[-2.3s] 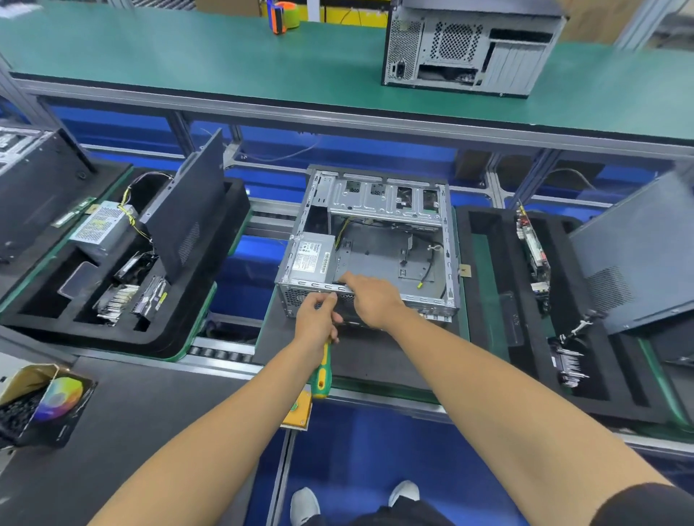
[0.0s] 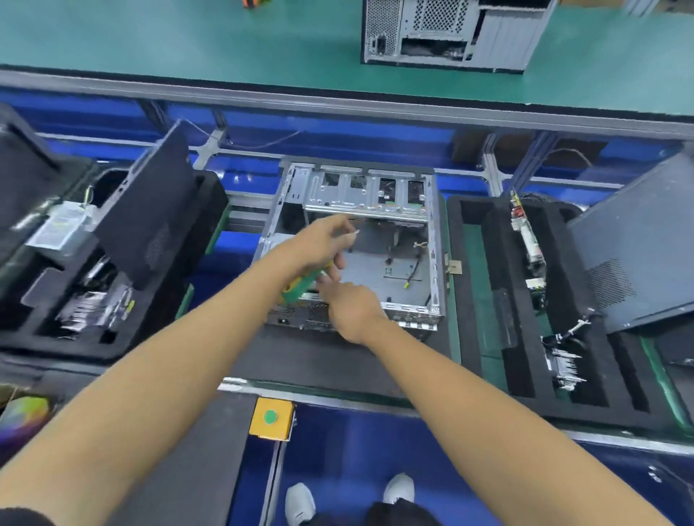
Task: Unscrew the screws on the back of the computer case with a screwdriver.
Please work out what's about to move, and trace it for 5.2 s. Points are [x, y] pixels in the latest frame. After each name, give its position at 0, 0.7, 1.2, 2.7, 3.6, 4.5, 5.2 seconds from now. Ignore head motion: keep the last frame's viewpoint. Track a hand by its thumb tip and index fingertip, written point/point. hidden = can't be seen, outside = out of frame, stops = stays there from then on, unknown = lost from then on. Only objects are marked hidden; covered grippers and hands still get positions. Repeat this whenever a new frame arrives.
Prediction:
green and yellow screwdriver: [310, 278] [284, 386] [289, 380] [305, 378] [305, 377] [299, 375] [298, 378]
left hand: [352, 236]/[351, 239] [298, 345]/[301, 340] [301, 340]/[307, 326] [320, 363]/[302, 352] [297, 355]/[314, 360] [295, 351]/[303, 366] [291, 358]/[313, 373]

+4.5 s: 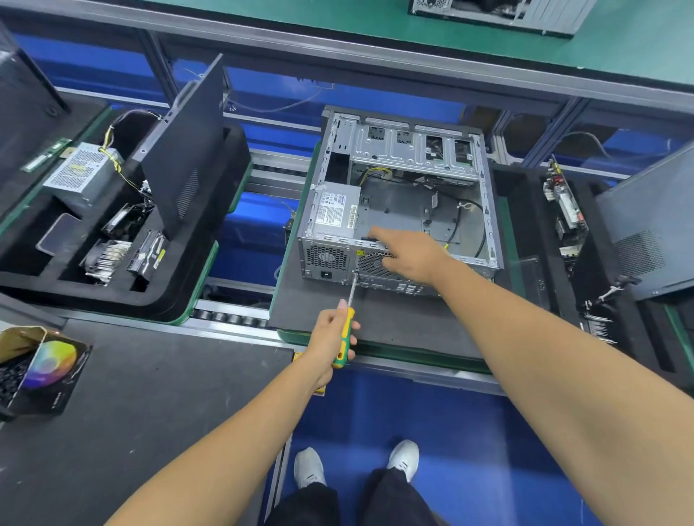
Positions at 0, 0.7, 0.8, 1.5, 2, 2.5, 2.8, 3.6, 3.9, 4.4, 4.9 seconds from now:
left hand: [345, 301]/[349, 318] [340, 308]/[361, 324] [344, 305]/[354, 322] [342, 310]/[362, 327] [351, 311]/[349, 327] [361, 312]/[345, 326] [346, 308]/[355, 328] [340, 307]/[363, 327] [360, 312]/[342, 321] [344, 303]/[350, 321] [338, 309]/[361, 325]

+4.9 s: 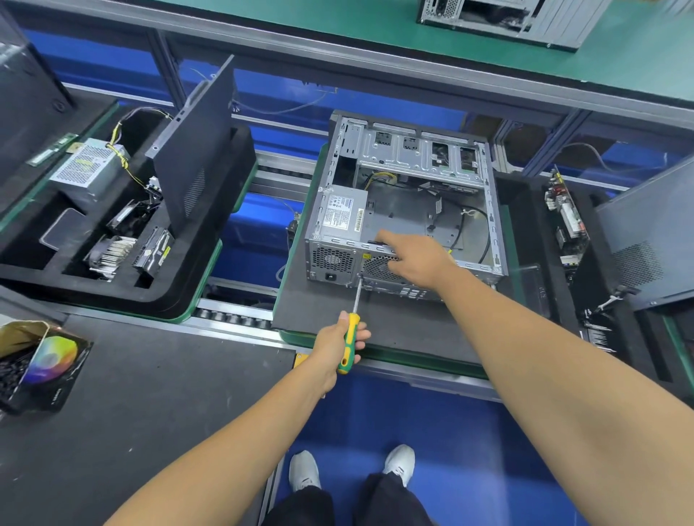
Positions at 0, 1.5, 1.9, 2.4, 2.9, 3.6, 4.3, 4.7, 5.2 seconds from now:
green and yellow screwdriver: [351, 330] [352, 333] [346, 334] [317, 369] [327, 344] [381, 316] [381, 316] [396, 331] [388, 325]
left hand: [343, 311]/[365, 327] [350, 315]/[360, 330] [348, 323]/[349, 337] [344, 335]/[354, 302] [341, 324]/[342, 305] [389, 314]/[386, 316] [388, 310]/[385, 315] [397, 317]/[399, 323] [393, 317]/[393, 318]

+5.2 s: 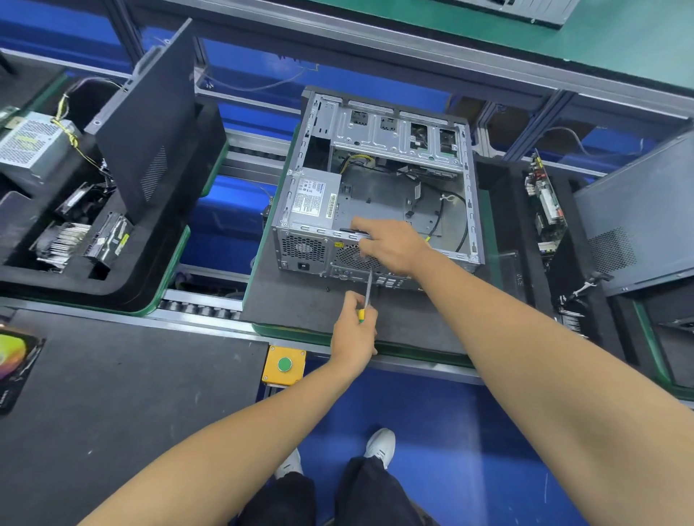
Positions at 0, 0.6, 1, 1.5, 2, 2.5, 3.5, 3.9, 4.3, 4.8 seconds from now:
green and yellow screwdriver: [362, 316] [364, 315] [361, 313] [360, 313] [366, 315] [367, 317] [378, 318] [376, 320] [371, 322] [367, 326]
left hand: [368, 307]/[368, 308] [368, 305]/[374, 275] [364, 307]/[371, 278] [365, 305]/[372, 276] [366, 305]/[373, 276] [367, 305]/[372, 278] [383, 300]/[375, 294] [386, 313]/[375, 310] [384, 311]/[370, 313] [363, 304]/[373, 317]

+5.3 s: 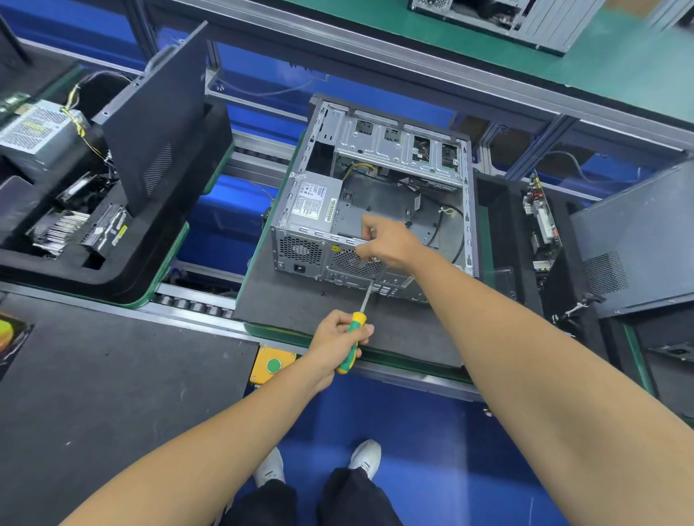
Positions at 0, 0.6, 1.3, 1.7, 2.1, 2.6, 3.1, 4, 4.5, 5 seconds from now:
left hand: [372, 329]/[361, 327] [362, 319]/[360, 322] [364, 326]/[360, 328] [352, 319]/[361, 327] [374, 323]/[357, 334] [360, 318]/[374, 335] [363, 319]/[371, 336] [354, 313]/[377, 333] [366, 315]/[361, 332] [368, 309]/[360, 325]

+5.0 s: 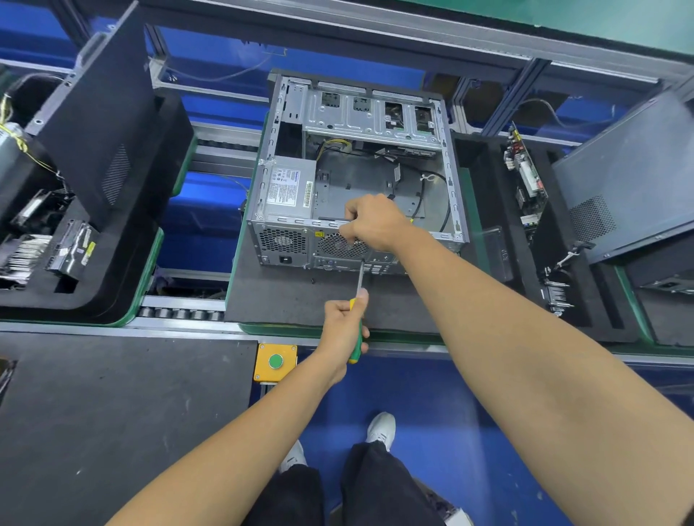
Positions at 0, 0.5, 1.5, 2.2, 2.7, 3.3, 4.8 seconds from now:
green and yellow screwdriver: [356, 313] [360, 315] [357, 318] [360, 319] [362, 320] [357, 319] [317, 312]
left hand: [361, 291]/[357, 308] [350, 296]/[371, 314] [350, 293]/[364, 311] [360, 290]/[349, 302] [351, 298]/[369, 307] [347, 301]/[368, 312] [326, 305]/[319, 315]
right hand: [348, 241]/[358, 231] [348, 240]/[358, 230] [350, 241]/[357, 225] [349, 243]/[357, 225] [349, 243]/[357, 226] [350, 243]/[357, 227] [345, 212]/[347, 224]

